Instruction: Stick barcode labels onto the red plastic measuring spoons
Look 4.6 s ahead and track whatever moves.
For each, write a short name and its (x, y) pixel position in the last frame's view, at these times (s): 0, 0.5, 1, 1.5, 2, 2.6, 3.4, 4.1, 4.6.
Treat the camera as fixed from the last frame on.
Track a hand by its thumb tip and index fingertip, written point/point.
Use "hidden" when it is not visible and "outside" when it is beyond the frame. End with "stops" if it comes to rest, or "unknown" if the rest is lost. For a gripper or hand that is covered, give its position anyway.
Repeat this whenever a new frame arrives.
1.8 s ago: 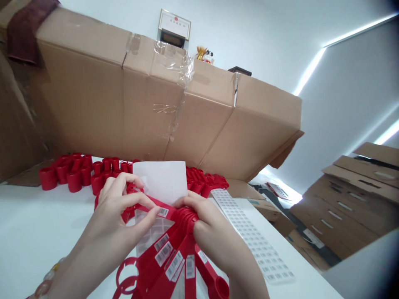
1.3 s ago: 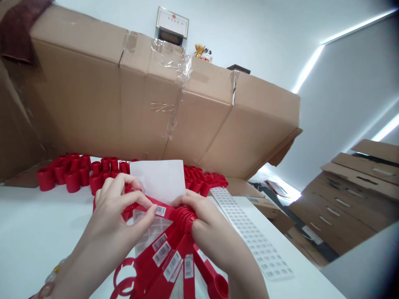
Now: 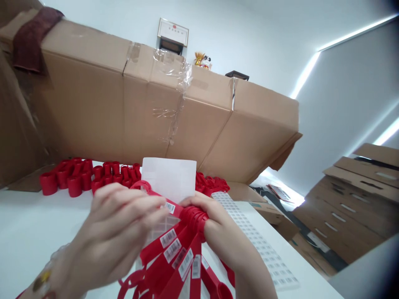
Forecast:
bunch of red measuring spoons: (181, 241) (189, 240) (189, 241) (191, 244) (186, 249) (188, 249) (187, 251) (187, 252) (185, 245)
white label backing sheet: (168, 198) (173, 215) (177, 207) (170, 216) (156, 228) (158, 228) (157, 230) (159, 230) (168, 213)
left hand: (142, 215)/(166, 207) (142, 207)/(163, 199) (140, 213)/(159, 219) (127, 188)/(135, 178) (143, 187)/(142, 190) (136, 187)/(147, 181) (140, 216)/(147, 191) (146, 203)/(150, 186) (130, 176)/(129, 179)
right hand: (195, 219)/(175, 216) (196, 213)/(182, 214) (203, 214)/(187, 212) (200, 217)/(184, 218) (195, 227)/(172, 229) (195, 224)/(176, 226) (195, 227)/(175, 229) (197, 228)/(177, 228) (200, 219)/(182, 218)

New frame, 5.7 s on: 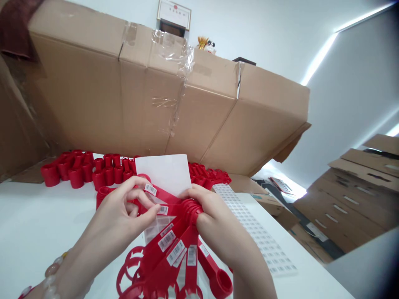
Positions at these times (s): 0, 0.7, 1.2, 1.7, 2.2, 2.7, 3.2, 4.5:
bunch of red measuring spoons: (176, 237) (178, 233) (178, 234) (178, 233) (178, 234) (183, 232) (170, 238) (164, 240)
white label backing sheet: (163, 195) (170, 191) (170, 191) (170, 190) (170, 190) (171, 195) (159, 190) (157, 190)
small barcode label: (151, 189) (151, 187) (153, 189) (152, 189) (151, 189) (140, 172) (162, 204) (158, 202)
left hand: (161, 201)/(152, 190) (165, 196)/(152, 186) (166, 196)/(154, 186) (165, 196)/(154, 187) (164, 199)/(153, 191) (158, 195)/(141, 176) (158, 197)/(155, 210) (155, 198)/(150, 203)
right hand: (198, 213)/(175, 207) (202, 212)/(188, 210) (202, 213)/(180, 205) (202, 213)/(181, 207) (201, 212)/(183, 210) (202, 208)/(183, 204) (196, 219)/(172, 212) (190, 224)/(171, 217)

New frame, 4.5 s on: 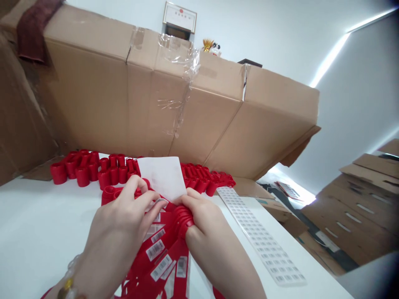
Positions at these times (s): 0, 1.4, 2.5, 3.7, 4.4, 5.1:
bunch of red measuring spoons: (168, 241) (185, 240) (186, 231) (191, 239) (195, 240) (193, 244)
white label backing sheet: (161, 191) (167, 211) (167, 204) (159, 219) (159, 220) (161, 222)
small barcode label: (163, 203) (173, 203) (171, 195) hidden hidden hidden
left hand: (160, 199)/(154, 203) (129, 207)/(167, 204) (137, 188)/(147, 180) (128, 173)/(141, 177) (140, 205)/(139, 198) (149, 193)/(145, 196)
right hand: (194, 226)/(175, 219) (202, 219)/(182, 217) (199, 207)/(177, 202) (193, 210)/(175, 209) (193, 213)/(177, 212) (193, 217)/(174, 213)

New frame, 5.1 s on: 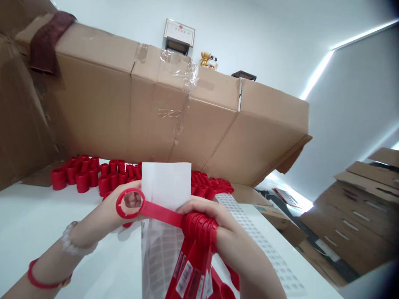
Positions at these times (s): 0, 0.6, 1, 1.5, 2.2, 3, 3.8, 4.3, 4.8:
bunch of red measuring spoons: (195, 249) (198, 245) (197, 242) (187, 240) (172, 251) (172, 252) (173, 250) (178, 243) (184, 239)
white label backing sheet: (164, 228) (169, 224) (173, 218) (170, 211) (153, 218) (155, 222) (152, 221) (157, 222) (157, 224)
small barcode label: hidden hidden hidden (133, 194) (161, 213) (160, 214) (158, 212) (165, 205) (171, 194)
left hand: (153, 200)/(148, 203) (153, 202)/(147, 203) (147, 196)/(152, 189) (133, 192)/(125, 201) (162, 206)/(157, 218) (160, 204)/(155, 186) (162, 205)/(145, 175) (145, 188)/(135, 196) (150, 215)/(145, 214)
right hand: (194, 223)/(177, 220) (196, 213)/(185, 214) (200, 212)/(188, 213) (197, 210)/(185, 213) (182, 218)/(167, 222) (187, 225)/(165, 224) (187, 223)/(164, 219) (189, 214)/(173, 211) (180, 208)/(174, 209)

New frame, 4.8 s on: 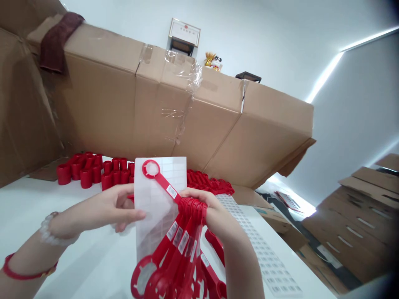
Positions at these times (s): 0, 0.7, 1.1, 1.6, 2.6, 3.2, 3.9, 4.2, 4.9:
bunch of red measuring spoons: (183, 234) (187, 224) (149, 276) (144, 286) (138, 287) stops
white label backing sheet: (158, 218) (132, 274) outside stops
small barcode label: (171, 191) (193, 180) (160, 249) hidden hidden hidden hidden hidden hidden
left hand: (152, 209)/(146, 210) (125, 241)/(119, 243) (106, 231)/(107, 230) (123, 297)/(143, 285) (113, 289)/(131, 267) (118, 282)/(115, 289) outside/(121, 276) (117, 280)/(126, 264) outside/(125, 291)
right hand: (180, 204)/(174, 206) (199, 193)/(192, 192) (170, 261)/(164, 262) (163, 275)/(157, 266) (161, 274)/(156, 271) (162, 275)/(157, 275) (160, 273)/(157, 272) stops

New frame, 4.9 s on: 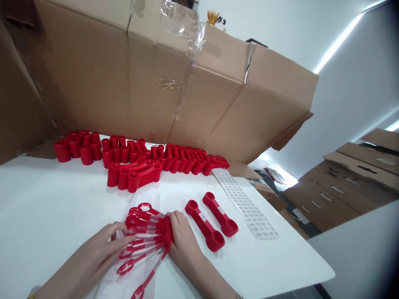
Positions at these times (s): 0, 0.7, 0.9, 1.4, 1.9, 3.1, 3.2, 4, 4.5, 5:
bunch of red measuring spoons: (150, 235) (147, 236) (148, 235) (148, 234) (148, 234) (147, 236) (147, 236) (151, 237) (153, 233) (162, 232)
left hand: (123, 249)/(140, 238) (134, 211)/(142, 205) (135, 214)/(142, 211) (137, 212)/(142, 210) (134, 213)/(137, 222) (136, 204)/(139, 209) (137, 205)/(138, 211) (137, 268)/(146, 216) (142, 246)/(150, 219) (137, 256)/(121, 204)
right hand: (168, 228)/(164, 225) (167, 229)/(163, 223) (168, 229)/(163, 221) (168, 229)/(163, 219) (167, 230)/(162, 219) (167, 230)/(161, 222) (167, 229)/(161, 222) (170, 225)/(165, 225) (175, 225)/(167, 215) (198, 226)/(188, 207)

